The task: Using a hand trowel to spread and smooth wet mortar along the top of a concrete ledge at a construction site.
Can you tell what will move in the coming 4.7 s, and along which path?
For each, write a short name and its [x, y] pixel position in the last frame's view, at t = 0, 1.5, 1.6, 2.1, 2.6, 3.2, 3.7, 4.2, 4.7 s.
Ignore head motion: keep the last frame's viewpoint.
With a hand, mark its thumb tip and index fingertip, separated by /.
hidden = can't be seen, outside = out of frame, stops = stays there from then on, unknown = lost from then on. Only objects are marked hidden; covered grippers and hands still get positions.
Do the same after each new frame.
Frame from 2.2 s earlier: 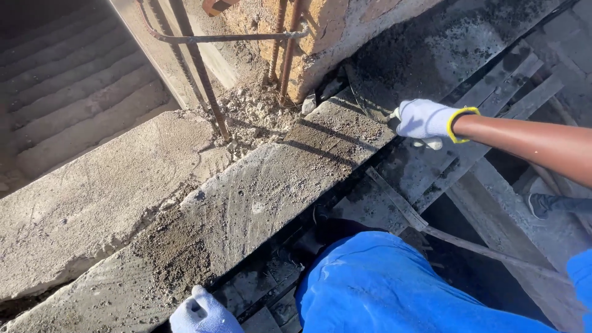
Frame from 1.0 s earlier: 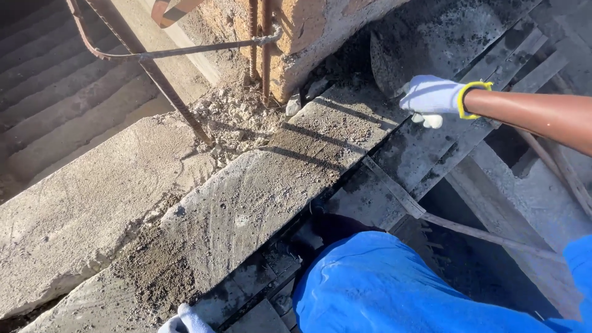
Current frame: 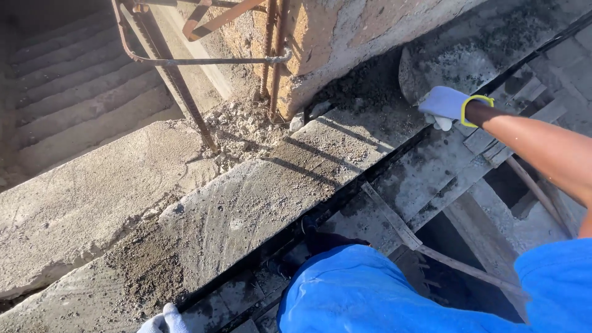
metal hand trowel: [411, 80] [406, 92] [403, 90] [416, 95] [433, 109] [383, 113] [365, 114] [372, 116] [429, 85]
left hand: [165, 299]/[175, 314] [164, 303]/[167, 317] [166, 303]/[171, 318] [164, 305]/[166, 320] [165, 302]/[170, 318] [168, 303]/[169, 317] [169, 302]/[169, 319] [170, 305]/[171, 321] [163, 308]/[166, 327]
right hand: [420, 109]/[433, 125] [448, 101]/[449, 95] [443, 105]/[448, 104] [455, 110]/[462, 103] [456, 154]/[458, 158] [409, 136]/[414, 131] [384, 138]/[388, 143] [407, 131]/[410, 130] [454, 96]/[480, 104]

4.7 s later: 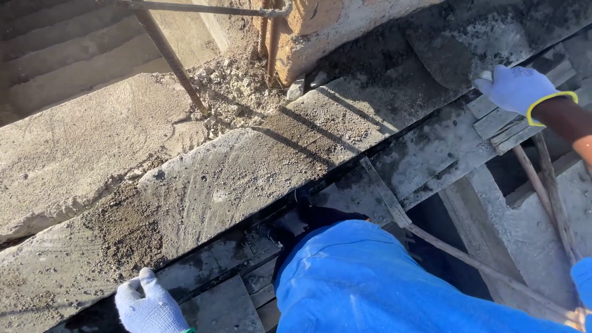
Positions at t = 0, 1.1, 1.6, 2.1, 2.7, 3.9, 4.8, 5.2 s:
metal hand trowel: [448, 63] [443, 69] [464, 28] [418, 63] [376, 94] [404, 68] [422, 48] [416, 77]
right hand: [474, 79]/[500, 92] [464, 100]/[449, 106] [477, 75]/[472, 73] [427, 99]/[439, 112] [401, 131]/[411, 135] [445, 71]/[453, 68] [470, 51]/[467, 32] [464, 77]/[472, 74]

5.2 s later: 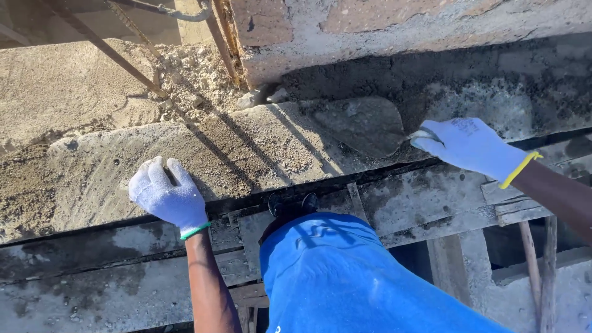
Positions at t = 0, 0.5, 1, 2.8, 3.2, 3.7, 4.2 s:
metal hand trowel: [370, 126] [416, 92] [399, 110] [335, 167] [382, 122] [407, 112] [391, 120]
right hand: [415, 142]/[430, 141] [459, 107]/[483, 117] [440, 123]/[462, 131] [369, 184]/[384, 189] [412, 134]/[435, 147] [448, 119]/[476, 128] [401, 162]/[416, 176]

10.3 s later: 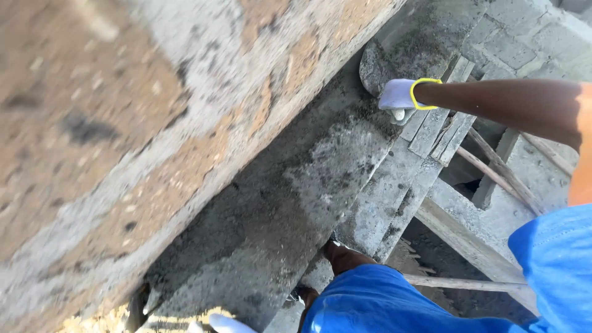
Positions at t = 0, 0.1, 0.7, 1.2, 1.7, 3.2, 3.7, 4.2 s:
metal hand trowel: [375, 74] [367, 85] [372, 133] [430, 95] [395, 96] [422, 25] [388, 55] [336, 124]
right hand: [398, 106]/[399, 107] [378, 121]/[380, 123] [402, 159]/[397, 150] [438, 114]/[437, 123] [421, 100]/[414, 104] [442, 60]/[440, 49] [405, 94]/[413, 91] [357, 170]/[371, 170]

